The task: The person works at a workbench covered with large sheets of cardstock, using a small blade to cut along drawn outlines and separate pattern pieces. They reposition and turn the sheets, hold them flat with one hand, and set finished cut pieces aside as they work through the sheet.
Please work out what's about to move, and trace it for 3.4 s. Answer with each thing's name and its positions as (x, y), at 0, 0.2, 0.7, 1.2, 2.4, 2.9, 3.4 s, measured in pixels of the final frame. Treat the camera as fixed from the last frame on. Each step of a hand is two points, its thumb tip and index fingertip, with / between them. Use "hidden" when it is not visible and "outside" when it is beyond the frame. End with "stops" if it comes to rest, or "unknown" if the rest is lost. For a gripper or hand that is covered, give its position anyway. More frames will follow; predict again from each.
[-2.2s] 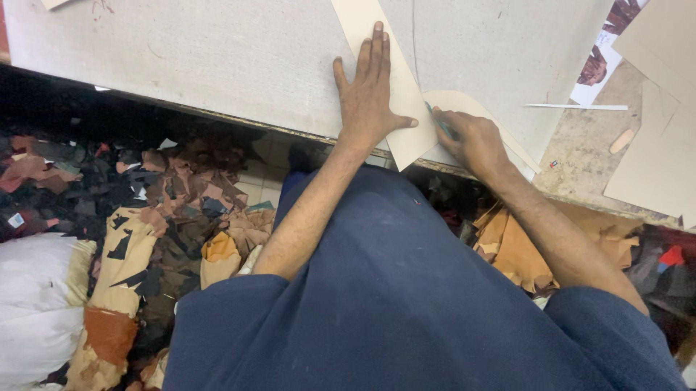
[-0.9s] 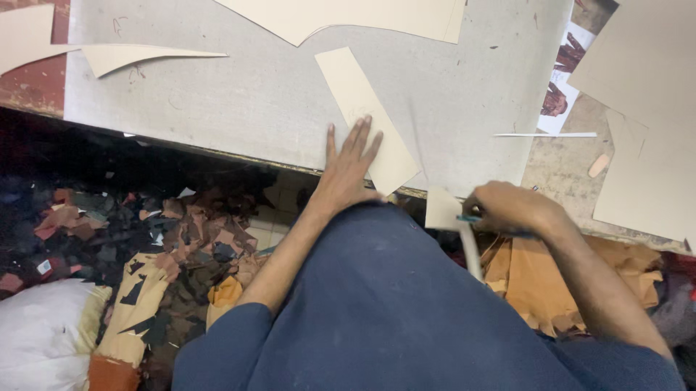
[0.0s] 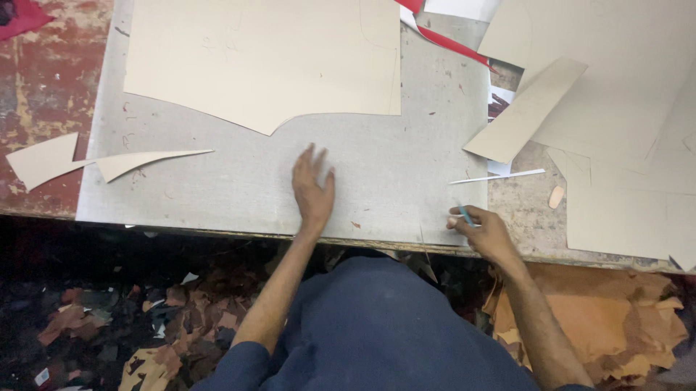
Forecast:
small teal cutting blade: (465, 215) (431, 146) (382, 104) (363, 177) (375, 148) (371, 153) (362, 212)
large cardstock pattern sheet: (264, 56) (264, 56) (231, 54) (223, 63) (208, 86) (214, 88) (220, 93)
left hand: (328, 171)/(320, 152) (293, 142)/(278, 125) (253, 169)/(254, 155) (264, 98)/(256, 72) (350, 176)/(354, 134) (357, 191)/(363, 135) (358, 191)/(363, 138)
right hand: (455, 213)/(456, 207) (415, 146)/(423, 144) (361, 123)/(377, 119) (356, 183)/(361, 176) (372, 152)/(379, 137) (367, 161)/(375, 145) (357, 217)/(365, 203)

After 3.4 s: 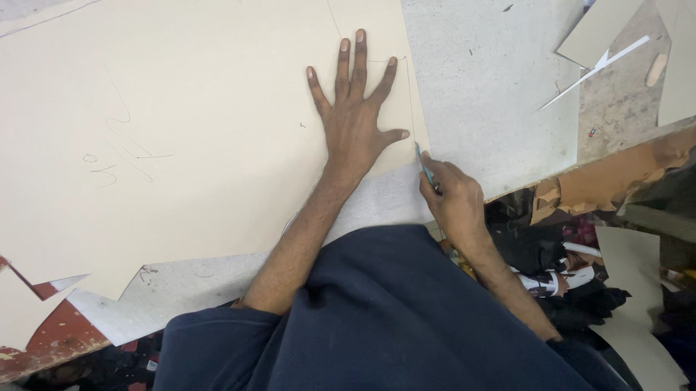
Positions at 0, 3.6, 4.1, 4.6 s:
small teal cutting blade: (426, 169) (397, 36) (418, 29) (499, 55)
right hand: (423, 178)/(426, 156) (413, 42)/(392, 28) (443, 24)/(418, 20) (516, 52)/(490, 48)

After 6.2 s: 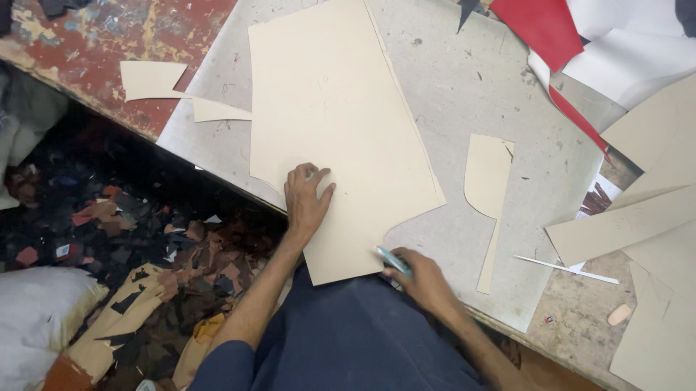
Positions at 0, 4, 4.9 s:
small teal cutting blade: (394, 261) (454, 238) (424, 286)
right hand: (390, 268)/(394, 255) (452, 247)/(450, 230) (415, 292)/(421, 289)

